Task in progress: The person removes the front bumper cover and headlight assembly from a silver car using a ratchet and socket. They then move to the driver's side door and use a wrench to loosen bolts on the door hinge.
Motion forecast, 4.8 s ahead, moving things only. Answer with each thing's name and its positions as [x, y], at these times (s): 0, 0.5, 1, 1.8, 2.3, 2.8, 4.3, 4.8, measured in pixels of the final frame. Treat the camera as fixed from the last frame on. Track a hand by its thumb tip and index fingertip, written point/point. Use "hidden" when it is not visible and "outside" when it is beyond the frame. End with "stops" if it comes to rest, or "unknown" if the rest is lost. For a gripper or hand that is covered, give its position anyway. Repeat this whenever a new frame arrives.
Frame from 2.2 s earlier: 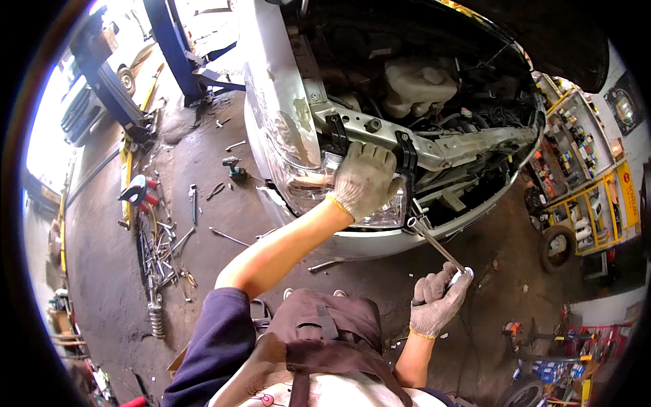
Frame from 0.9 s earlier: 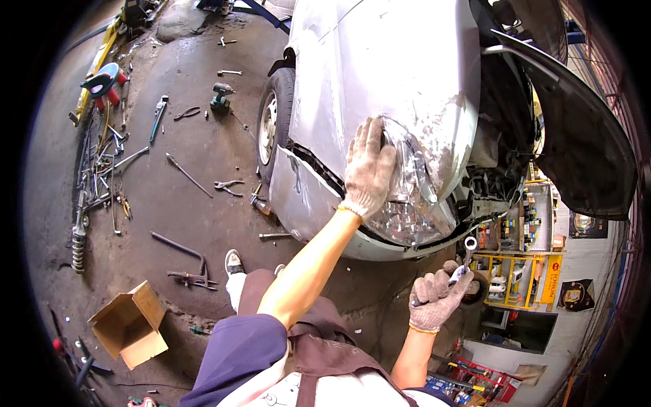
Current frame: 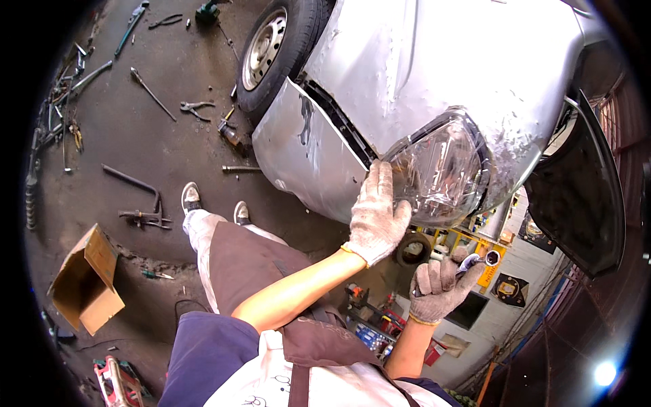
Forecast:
ratchet wrench with long extension and socket: [474, 260] [455, 270] [405, 294] [406, 258] [381, 250] [406, 239] [447, 258] [437, 265]
left hand: [405, 202]/[381, 163] [392, 203]/[372, 169] [387, 210]/[372, 179] [418, 236]/[416, 224] [436, 191]/[434, 182] [435, 184]/[431, 178] [408, 204]/[404, 194] [556, 141]/[554, 124]
right hand: [485, 268]/[466, 253] [468, 273]/[452, 265] [420, 303]/[411, 297] [409, 264]/[403, 265] [373, 255]/[370, 252] [402, 246]/[397, 243] [446, 268]/[447, 263] [439, 276]/[437, 272]

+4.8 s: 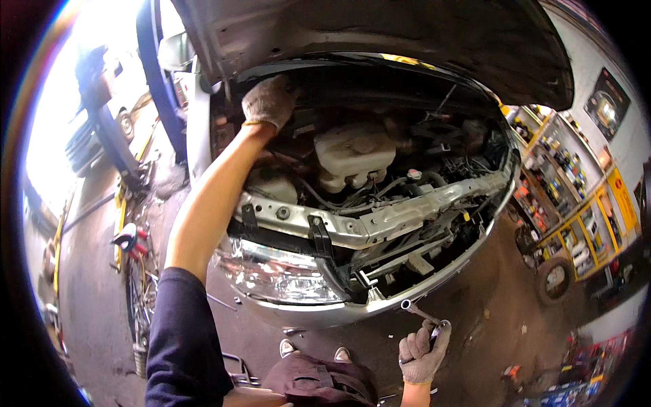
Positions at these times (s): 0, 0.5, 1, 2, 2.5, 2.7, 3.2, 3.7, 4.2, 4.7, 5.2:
ratchet wrench with long extension and socket: [426, 315] [406, 332] [416, 334] [417, 327] [381, 341] [376, 341] [366, 302] [369, 301] [369, 290] [367, 293] [367, 297]
left hand: [298, 87]/[288, 87] [295, 80]/[287, 78] [319, 112]/[326, 112] [393, 276]/[390, 276] [369, 301]/[369, 303] [359, 301]/[365, 308] [349, 267]/[358, 272] [355, 268]/[355, 274] [332, 265]/[327, 261] [333, 279]/[318, 272] [314, 264]/[310, 261]
right hand: [453, 326]/[428, 325] [433, 350]/[401, 353] [442, 349]/[435, 336] [434, 353]/[432, 344] [383, 365]/[380, 361] [380, 355]/[380, 349] [367, 315]/[367, 309] [370, 310]/[368, 306] [366, 306]/[364, 309] [363, 312]/[364, 310] [367, 308]/[365, 307]

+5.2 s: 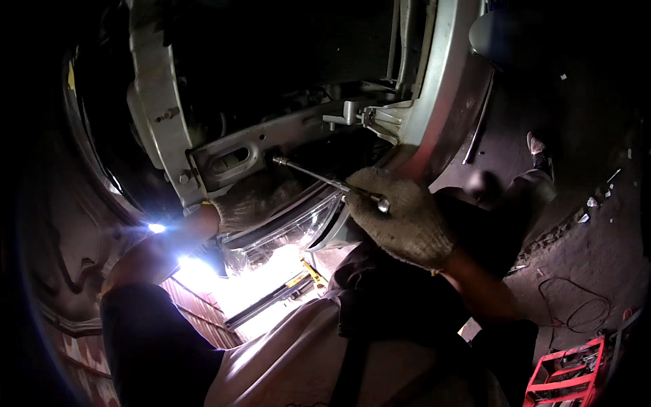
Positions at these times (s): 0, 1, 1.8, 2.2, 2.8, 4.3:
ratchet wrench with long extension and socket: [331, 181] [321, 183] [330, 172] [328, 195] [339, 196] [311, 177]
left hand: [282, 191]/[291, 178] [314, 180]/[311, 173] [300, 141]/[303, 133] [294, 161]/[299, 151] [290, 160]/[299, 155] [303, 178]/[306, 162]
right hand: [348, 199]/[350, 197] [349, 215]/[337, 220] [355, 196]/[364, 209] [373, 242]/[354, 186] [372, 240]/[361, 202] [334, 202]/[336, 179]

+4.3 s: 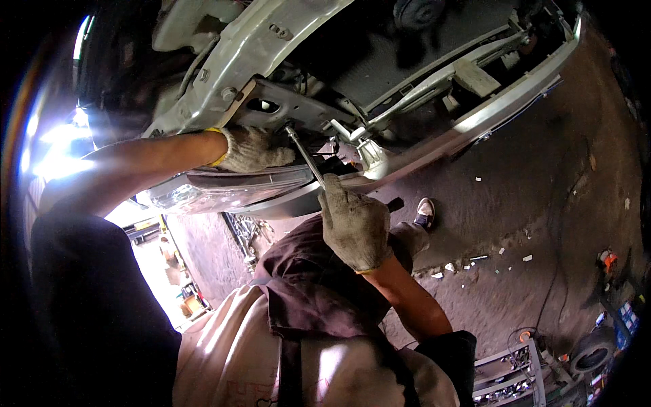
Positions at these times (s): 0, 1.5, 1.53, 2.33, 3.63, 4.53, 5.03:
ratchet wrench with long extension and socket: [310, 163] [313, 167] [315, 169] [320, 170] [214, 195] [344, 161] [321, 116]
left hand: [286, 153]/[286, 137] [294, 147]/[290, 142] [294, 148]/[290, 142] [282, 147]/[284, 147] [343, 193]/[346, 173] [347, 109]/[390, 121] [333, 103]/[380, 109]
right hand: [322, 192]/[327, 174] [327, 193]/[321, 186] [326, 193]/[324, 184] [338, 205]/[335, 194] [243, 218]/[232, 212] [347, 188]/[360, 168] [315, 139]/[333, 122]

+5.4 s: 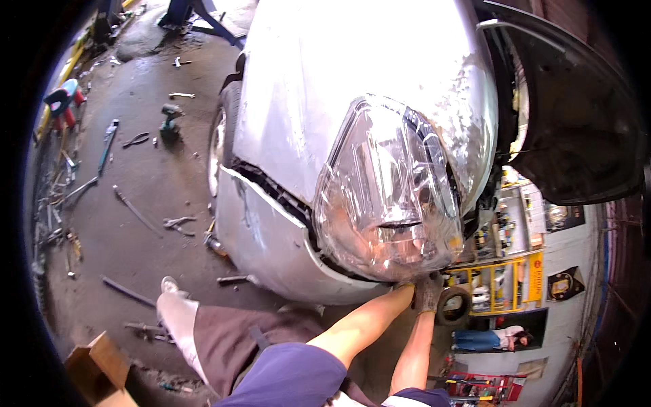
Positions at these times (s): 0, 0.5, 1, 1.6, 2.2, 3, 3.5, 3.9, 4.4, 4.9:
left hand: [432, 240]/[437, 252] [432, 240]/[439, 252] [438, 231]/[447, 242] [437, 229]/[447, 240] [396, 246]/[402, 259] [417, 270]/[401, 264] [392, 272]/[395, 263] [401, 285]/[398, 262] [391, 275]/[393, 265] [392, 292]/[397, 261]
right hand: [420, 268]/[421, 261] [422, 269]/[423, 263] [427, 271]/[429, 264] [432, 272]/[434, 270] [422, 282]/[422, 276] [422, 290]/[430, 275] [427, 282]/[426, 278] [425, 281]/[422, 278] stops

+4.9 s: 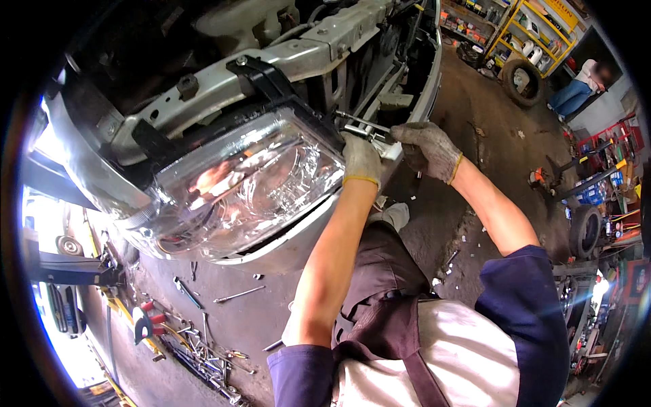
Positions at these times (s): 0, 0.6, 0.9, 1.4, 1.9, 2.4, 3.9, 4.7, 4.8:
ratchet wrench with long extension and socket: [370, 124] [367, 126] [366, 131] [419, 174] [408, 156] [390, 146] [362, 136] [368, 134] [369, 132]
left hand: [392, 169]/[364, 137] [389, 157]/[364, 139] [360, 163]/[348, 156] [316, 271]/[320, 263] [194, 271]/[201, 260] [193, 255]/[190, 252] unknown
right hand: [395, 132]/[392, 140] [388, 142]/[393, 133] [387, 143]/[386, 145] [426, 199]/[424, 199] [414, 178]/[411, 182] [378, 162]/[383, 164] [386, 144]/[393, 158] [390, 138]/[398, 150] [391, 133]/[394, 149]

